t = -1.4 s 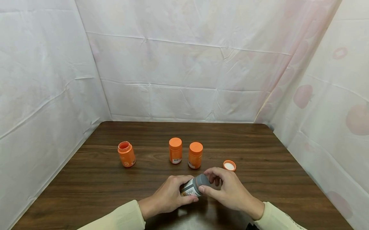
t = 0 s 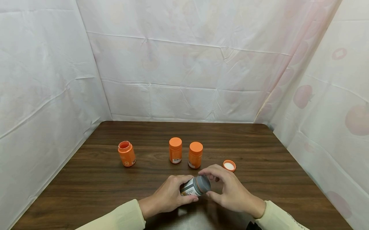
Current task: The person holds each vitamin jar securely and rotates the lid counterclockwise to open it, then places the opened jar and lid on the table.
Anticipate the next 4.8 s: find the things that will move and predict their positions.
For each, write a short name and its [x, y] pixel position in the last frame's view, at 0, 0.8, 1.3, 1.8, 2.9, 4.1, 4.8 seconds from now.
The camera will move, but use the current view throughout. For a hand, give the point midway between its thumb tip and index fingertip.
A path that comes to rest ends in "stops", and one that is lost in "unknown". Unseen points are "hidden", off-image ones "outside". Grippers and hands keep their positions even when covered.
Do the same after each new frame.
gray lid with orange interior: [204, 183] [203, 182] [203, 181] [203, 181] [204, 183] [209, 181] [213, 179]
right hand: [202, 186] [200, 183] [201, 183] [201, 184] [202, 187] [208, 184] [213, 183]

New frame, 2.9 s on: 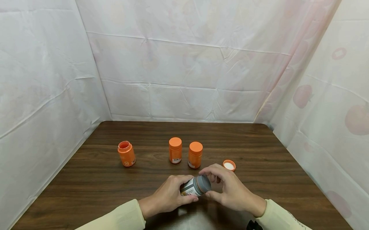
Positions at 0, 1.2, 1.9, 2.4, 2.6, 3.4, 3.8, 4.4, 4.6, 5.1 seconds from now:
gray vitamin jar: [190, 188] [191, 187] [192, 186] [192, 186] [192, 186] [191, 185] [190, 184] [185, 181] [183, 180] [180, 177]
gray lid with orange interior: [204, 183] [209, 181] [213, 179] [215, 179] [216, 178] [222, 175] [226, 174] [230, 172] [232, 170] [236, 168]
left hand: [198, 194] [198, 193] [198, 193] [198, 192] [198, 192] [197, 191] [195, 190] [190, 185] [188, 184] [184, 181]
right hand: [202, 187] [208, 184] [213, 183] [215, 183] [216, 181] [222, 178] [226, 177] [230, 175] [232, 174] [236, 171]

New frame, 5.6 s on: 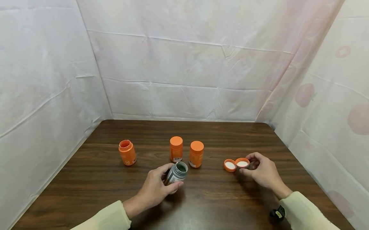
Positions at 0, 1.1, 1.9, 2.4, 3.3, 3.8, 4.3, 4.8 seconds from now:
gray vitamin jar: [176, 174] [170, 171] [164, 167] [158, 162] [152, 155] [149, 152] [147, 152] [146, 151]
left hand: [181, 177] [173, 174] [166, 169] [160, 162] [153, 155] [149, 151] [145, 150] [145, 149]
right hand: [243, 167] [247, 169] [245, 162] [237, 162] [221, 178] [219, 181] stops

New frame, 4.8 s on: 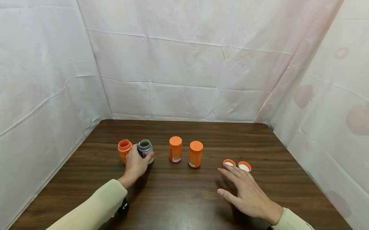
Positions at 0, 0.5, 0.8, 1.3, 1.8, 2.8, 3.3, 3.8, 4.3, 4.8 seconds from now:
left hand: [144, 149] [146, 142] [150, 140] [160, 143] [168, 150] [170, 151] [173, 150] [175, 148] [176, 149] [176, 151]

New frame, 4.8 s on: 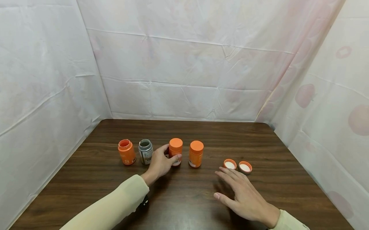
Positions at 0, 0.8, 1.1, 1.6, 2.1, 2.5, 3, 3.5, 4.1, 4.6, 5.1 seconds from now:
orange vitamin jar with orange lid: [176, 151] [176, 157] [176, 160] [177, 164] [178, 170] [180, 174] [183, 178] [186, 182] [191, 186] stops
left hand: [176, 151] [177, 157] [178, 160] [179, 165] [180, 171] [182, 176] [185, 181] [188, 185] [193, 191] stops
right hand: [214, 185] [214, 185] [213, 185] [212, 184] [211, 183] [210, 181] [208, 180] [204, 182] [201, 183] [198, 186] [196, 187]

